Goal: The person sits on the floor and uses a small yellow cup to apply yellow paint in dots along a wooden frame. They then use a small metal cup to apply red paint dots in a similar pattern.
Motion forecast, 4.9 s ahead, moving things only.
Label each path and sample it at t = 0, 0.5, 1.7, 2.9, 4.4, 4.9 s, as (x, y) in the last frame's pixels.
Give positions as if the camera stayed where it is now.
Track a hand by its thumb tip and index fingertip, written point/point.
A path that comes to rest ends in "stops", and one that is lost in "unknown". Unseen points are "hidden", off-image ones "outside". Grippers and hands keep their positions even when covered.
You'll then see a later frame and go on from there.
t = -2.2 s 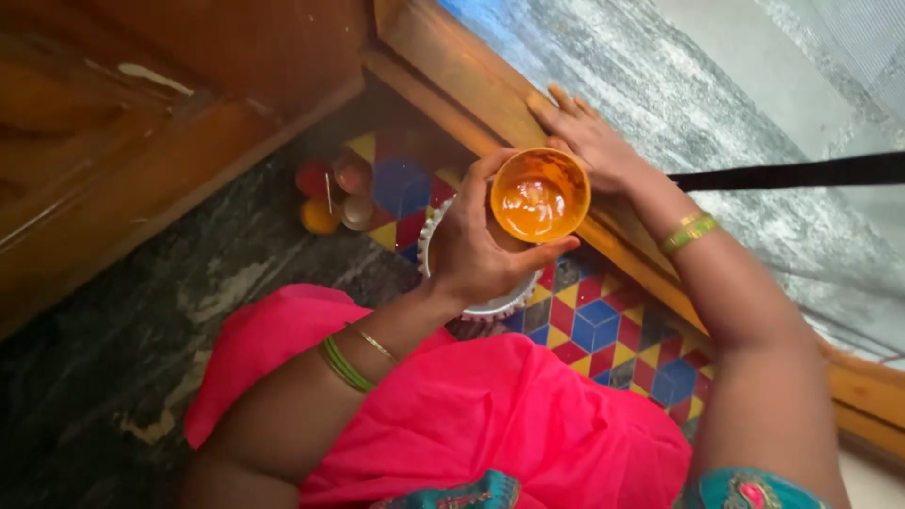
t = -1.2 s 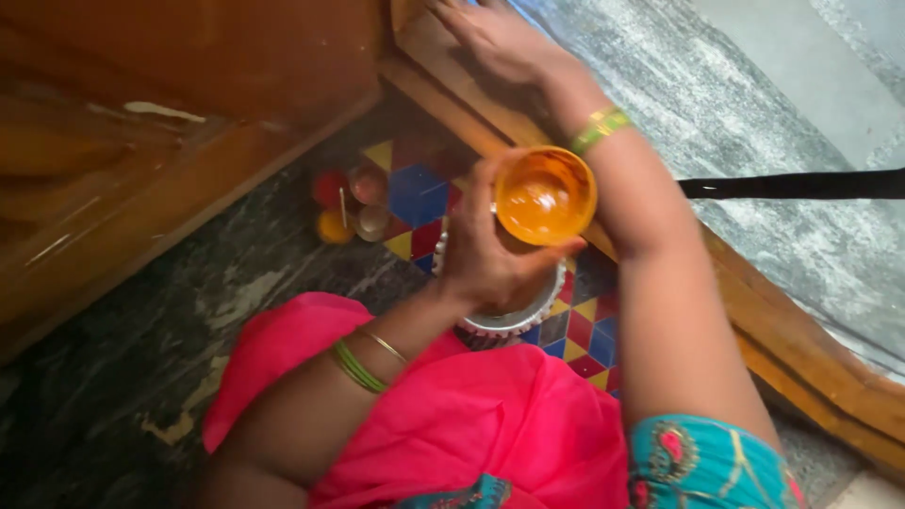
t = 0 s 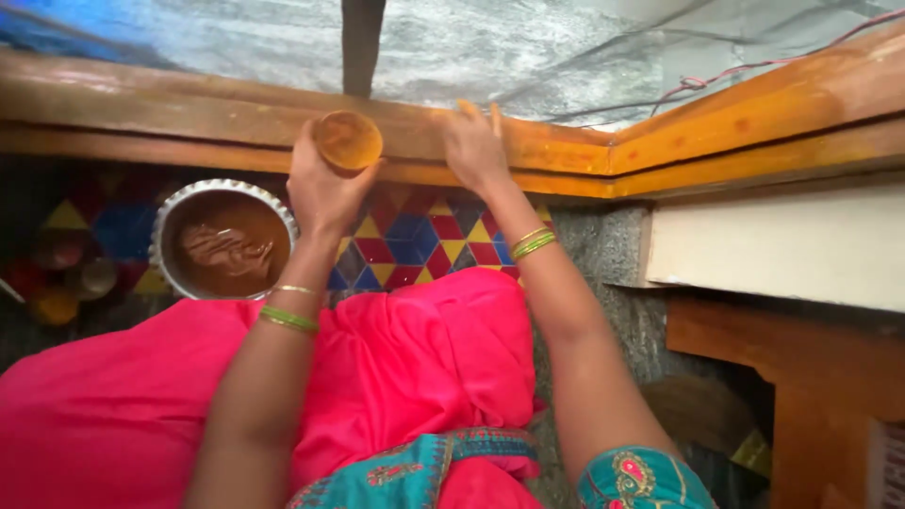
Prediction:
small yellow cup of paste: (348, 143) (347, 123) (374, 129) (562, 157) (487, 170) (475, 161)
left hand: (379, 159)/(316, 117) (385, 146)/(318, 100) (404, 156)/(349, 101) (573, 187)/(554, 127) (503, 198)/(475, 136) (494, 192)/(457, 130)
right hand: (449, 126)/(438, 113) (367, 103)/(379, 106) (554, 104)/(560, 108) (621, 129)/(638, 135) unknown

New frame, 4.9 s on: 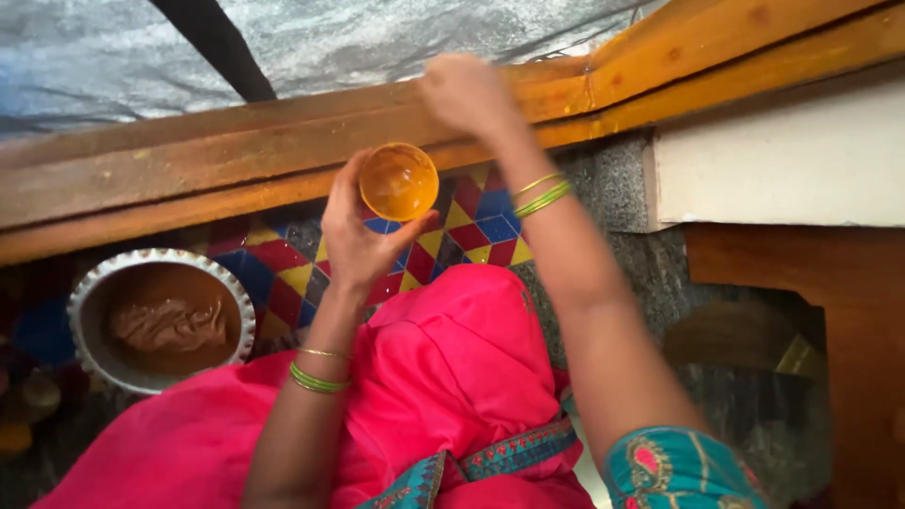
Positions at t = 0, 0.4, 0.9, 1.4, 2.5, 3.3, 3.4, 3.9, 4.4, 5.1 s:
small yellow cup of paste: (399, 184) (161, 233) outside outside outside outside outside outside outside outside
left hand: (431, 214)/(367, 152) (233, 254)/(104, 206) outside (34, 275)/outside outside outside outside outside outside (4, 280)/outside
right hand: (429, 80)/(440, 82) (473, 50)/(493, 54) outside (32, 253)/(51, 248) outside outside outside outside outside (133, 103)/(184, 116)

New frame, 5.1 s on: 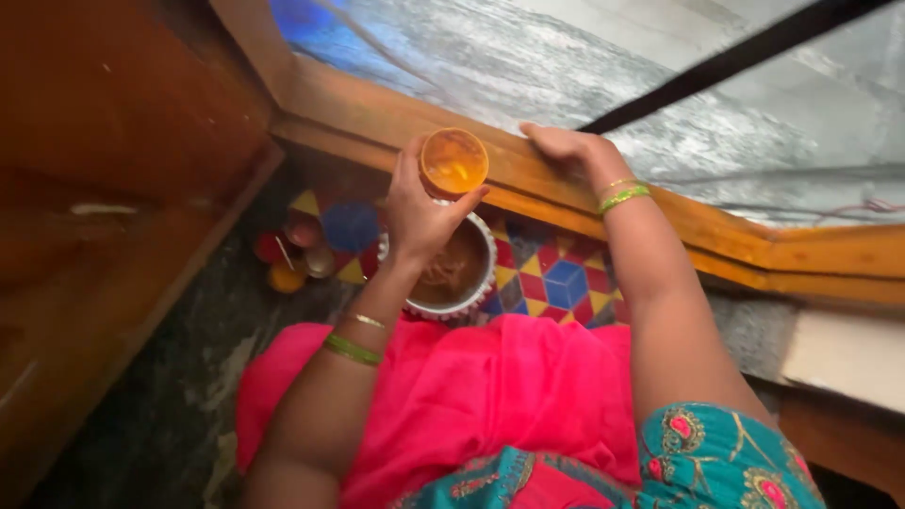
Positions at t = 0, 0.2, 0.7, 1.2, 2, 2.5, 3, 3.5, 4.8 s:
small yellow cup of paste: (454, 163) (479, 197) (518, 224) (530, 222) (513, 199) (529, 217) (534, 224) (587, 241) (570, 230)
left hand: (484, 189)/(434, 137) (499, 225)/(463, 169) (522, 253)/(510, 194) (545, 252)/(517, 187) (533, 231)/(501, 168) (541, 247)/(522, 184) (541, 255)/(528, 192) (591, 277)/(580, 208) (573, 262)/(567, 198)
right hand: (518, 125)/(520, 145) (560, 140)/(555, 161) (541, 222)/(510, 225) (605, 172)/(603, 175) (529, 155)/(517, 152) (554, 150)/(542, 145) (718, 202)/(706, 203) (713, 218)/(680, 213) (658, 189)/(652, 198)

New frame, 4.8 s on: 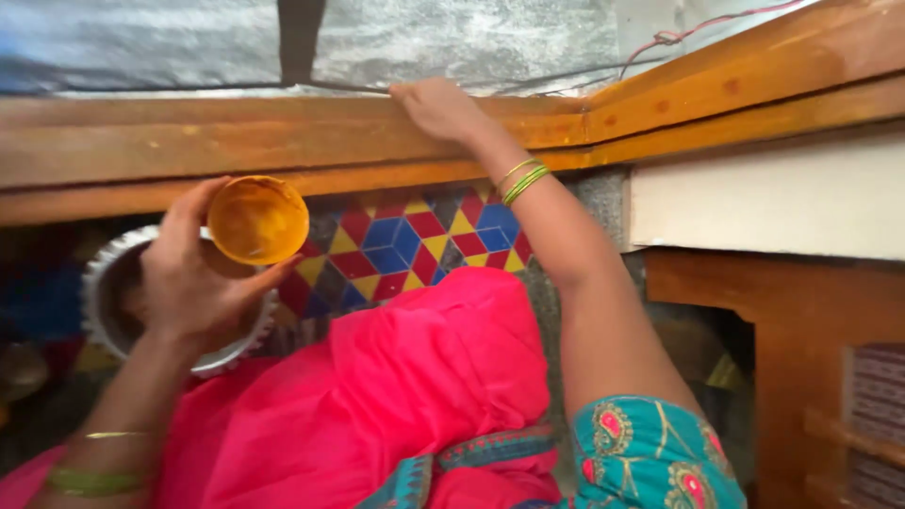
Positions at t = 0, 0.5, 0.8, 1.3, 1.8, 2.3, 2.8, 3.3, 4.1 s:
small yellow cup of paste: (257, 222) (278, 227) (256, 226) (174, 250) (46, 198) (171, 248) (92, 324) outside (101, 241)
metal four-cup powder holder: (17, 375) (17, 375) (17, 375) (17, 375) (17, 375) (17, 375) (17, 375) (49, 348) (123, 286)
left hand: (289, 256)/(224, 185) (303, 254)/(246, 181) (294, 252)/(230, 180) (221, 291)/(57, 208) (134, 220)/outside (228, 259)/(113, 210) (164, 317)/(32, 306) outside (119, 236)/(8, 226)
right hand: (414, 89)/(421, 98) (422, 75)/(435, 83) (489, 68)/(489, 67) (230, 69)/(250, 74) outside/(11, 73) (305, 214)/(239, 176) (266, 254)/(272, 250) (107, 269)/(105, 251) (155, 226)/(183, 227)

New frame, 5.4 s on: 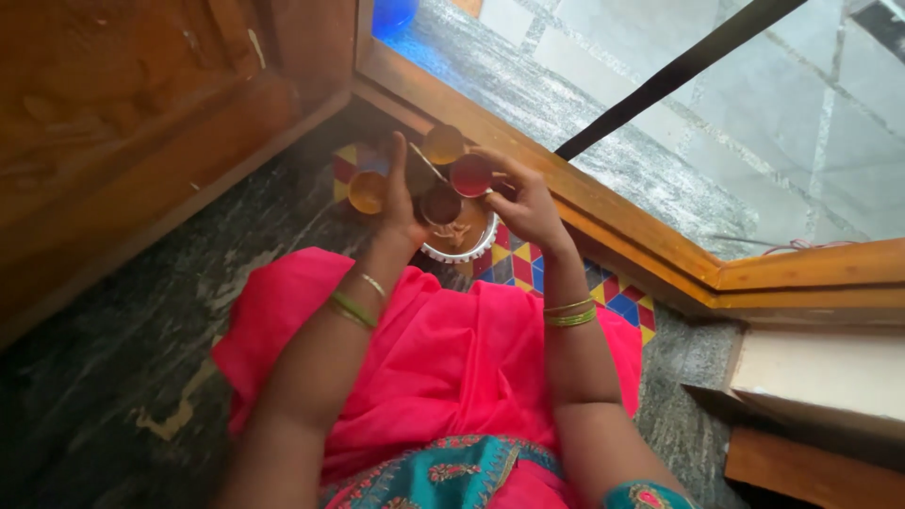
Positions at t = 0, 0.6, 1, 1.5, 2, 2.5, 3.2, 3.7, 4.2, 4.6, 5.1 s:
metal four-cup powder holder: (440, 174) (422, 164) (407, 155) (370, 145) (350, 145) (348, 145) (357, 145) (340, 148) (339, 148) (350, 144) (336, 149)
left hand: (389, 135)/(441, 138) (364, 134)/(384, 136) (346, 116)/(382, 123) (310, 121)/(348, 120) (286, 129)/(326, 127) (284, 126)/(320, 127) (297, 118)/(325, 121) (279, 124)/(305, 130) (280, 123)/(299, 132) (295, 115)/(320, 127) (277, 130)/(293, 137)
right hand: (495, 189)/(492, 148) (494, 154)/(478, 133) (432, 165)/(433, 152) (418, 113)/(406, 107) (359, 21)/(347, 19) unknown

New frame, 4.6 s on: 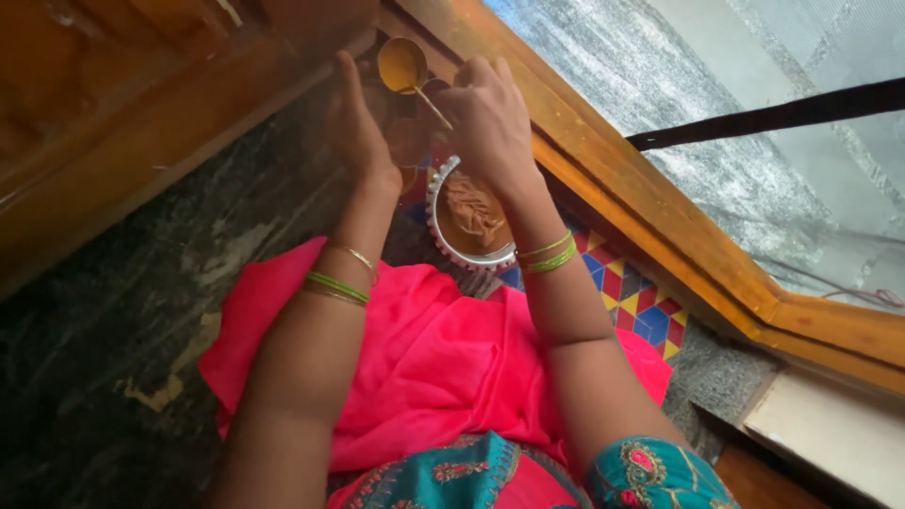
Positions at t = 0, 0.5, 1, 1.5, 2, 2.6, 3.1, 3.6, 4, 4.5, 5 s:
metal four-cup powder holder: (404, 103) (386, 102) (388, 102) (406, 110) (400, 109) (407, 107) (443, 136) (434, 129) (440, 135) (475, 176) (476, 166)
left hand: (340, 60)/(369, 69) (316, 71)/(334, 74) (319, 72)/(346, 81) (343, 58)/(371, 69) (334, 71)/(356, 73) (342, 64)/(366, 71) (394, 73)/(420, 93) (380, 75)/(403, 86) (395, 77)/(419, 95) (453, 115)/(467, 131) (445, 104)/(463, 125)
right hand: (435, 118)/(437, 104) (434, 28)/(431, 5) unknown

